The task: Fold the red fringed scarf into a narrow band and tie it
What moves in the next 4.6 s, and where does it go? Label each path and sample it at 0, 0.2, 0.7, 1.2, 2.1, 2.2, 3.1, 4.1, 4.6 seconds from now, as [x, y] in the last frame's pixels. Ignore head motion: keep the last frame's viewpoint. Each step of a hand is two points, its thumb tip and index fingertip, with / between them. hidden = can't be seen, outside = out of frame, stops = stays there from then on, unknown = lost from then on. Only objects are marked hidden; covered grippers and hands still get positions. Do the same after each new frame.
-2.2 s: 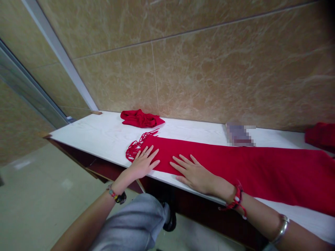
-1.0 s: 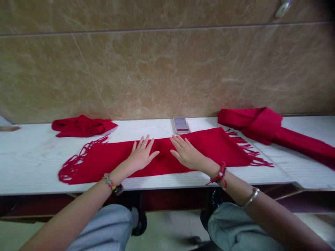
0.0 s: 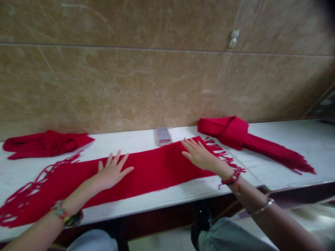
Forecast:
red fringed scarf: [147, 171] [147, 171] [147, 171] [147, 171] [132, 171] [133, 169] [135, 167] [189, 157] [192, 158]
left hand: [131, 168]/[127, 155] [158, 162]/[156, 150] [150, 161]/[150, 152] [134, 158]/[136, 153] [130, 157]/[132, 155] [130, 156]/[132, 156] [124, 153]/[125, 153] [199, 130]/[201, 130] [197, 135]/[199, 132]
right hand: [184, 155]/[180, 147] [175, 153]/[172, 144] [195, 143]/[193, 136] [137, 202]/[136, 196] [121, 202]/[118, 205] [122, 201]/[123, 204] [121, 193]/[121, 197] [234, 156]/[226, 158] [228, 164]/[218, 157]

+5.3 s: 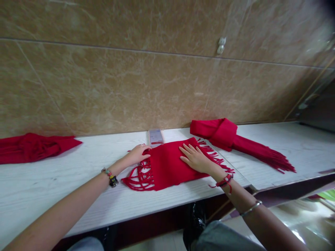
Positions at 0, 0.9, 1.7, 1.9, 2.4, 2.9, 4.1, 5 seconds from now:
red fringed scarf: [172, 165] [178, 159] [189, 159] [191, 160] [162, 169] [112, 177] [112, 179] [90, 181]
left hand: [150, 156]/[153, 151] [151, 149]/[149, 150] [178, 129]/[179, 133] [177, 144]/[178, 138] [154, 169]/[159, 163] [111, 162]/[110, 165] [135, 167]/[132, 173] [79, 171]/[76, 178]
right hand: [182, 158]/[180, 152] [154, 186]/[149, 183] [217, 165]/[209, 155] [207, 148]/[205, 140] [171, 163]/[172, 148] [136, 156]/[136, 152] [147, 165]/[145, 167] [166, 164]/[161, 167]

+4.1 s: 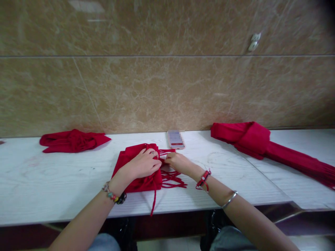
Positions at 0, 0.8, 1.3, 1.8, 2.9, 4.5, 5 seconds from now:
red fringed scarf: [139, 173] [121, 173] [134, 175] [121, 176] [134, 163] stops
left hand: [159, 165]/[155, 170] [111, 163]/[108, 168] [130, 170]/[134, 161] [116, 164]/[121, 160] [163, 162]/[163, 152] [159, 161]/[161, 153] [165, 161]/[169, 154]
right hand: [168, 164]/[166, 166] [187, 165]/[182, 168] [199, 160]/[191, 162] [165, 173]/[164, 161] [187, 172]/[182, 157] unknown

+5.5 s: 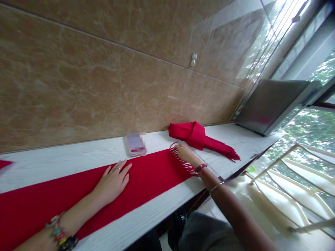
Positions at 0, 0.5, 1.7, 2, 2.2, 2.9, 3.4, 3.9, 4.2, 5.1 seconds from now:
red fringed scarf: [76, 194] [68, 197] [85, 190] [85, 188] [83, 190] [86, 186] [87, 187] [73, 194] [90, 204] [63, 211]
left hand: [127, 175]/[131, 164] [127, 174]/[131, 165] [128, 174]/[132, 164] [128, 174]/[132, 164] [128, 174]/[132, 164] [128, 175]/[132, 165] [129, 175]/[132, 167] [121, 169]/[121, 162] [109, 169]/[110, 163] [53, 180]/[52, 181]
right hand: [178, 151]/[174, 151] [171, 147]/[171, 143] [201, 164]/[195, 163] [192, 164]/[185, 163] [198, 162]/[192, 161] [201, 162]/[196, 161] [206, 160]/[202, 161] [159, 156]/[154, 152] [159, 156]/[155, 153] [170, 149]/[167, 151]

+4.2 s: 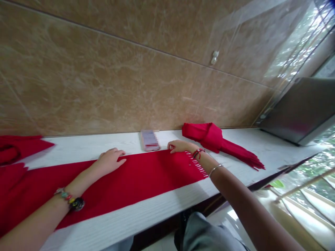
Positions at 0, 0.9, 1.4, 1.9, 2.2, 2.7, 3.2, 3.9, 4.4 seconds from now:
red fringed scarf: [107, 188] [87, 189] [89, 206] [79, 207] [68, 202] [69, 207] [75, 212] [76, 209] [70, 209]
left hand: [125, 159]/[125, 155] [81, 162]/[80, 163] [73, 195]/[74, 196] [54, 193]/[64, 186] [23, 182]/[25, 174] [61, 184]/[74, 179] [52, 210]/[65, 211] [99, 208]/[107, 204] [129, 195]/[134, 191]
right hand: [171, 153]/[167, 150] [182, 148]/[179, 149] [198, 167]/[194, 170] [198, 171]/[194, 173] [195, 165]/[190, 168] [186, 164]/[182, 166] [197, 174]/[191, 176] [188, 176]/[183, 177] [178, 182]/[169, 173]

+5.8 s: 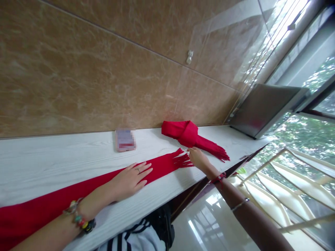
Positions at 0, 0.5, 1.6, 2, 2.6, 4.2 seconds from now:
red fringed scarf: [86, 190] [69, 198] [62, 201] [67, 199] [46, 211] [16, 238]
left hand: [146, 180]/[153, 171] [146, 181]/[153, 171] [146, 180]/[152, 171] [146, 180]/[152, 170] [141, 184]/[144, 168] outside
right hand: [190, 153]/[185, 154] [186, 153]/[181, 152] [194, 161]/[188, 159] [187, 164]/[182, 162] [152, 165]/[147, 158] [38, 246]/[10, 239]

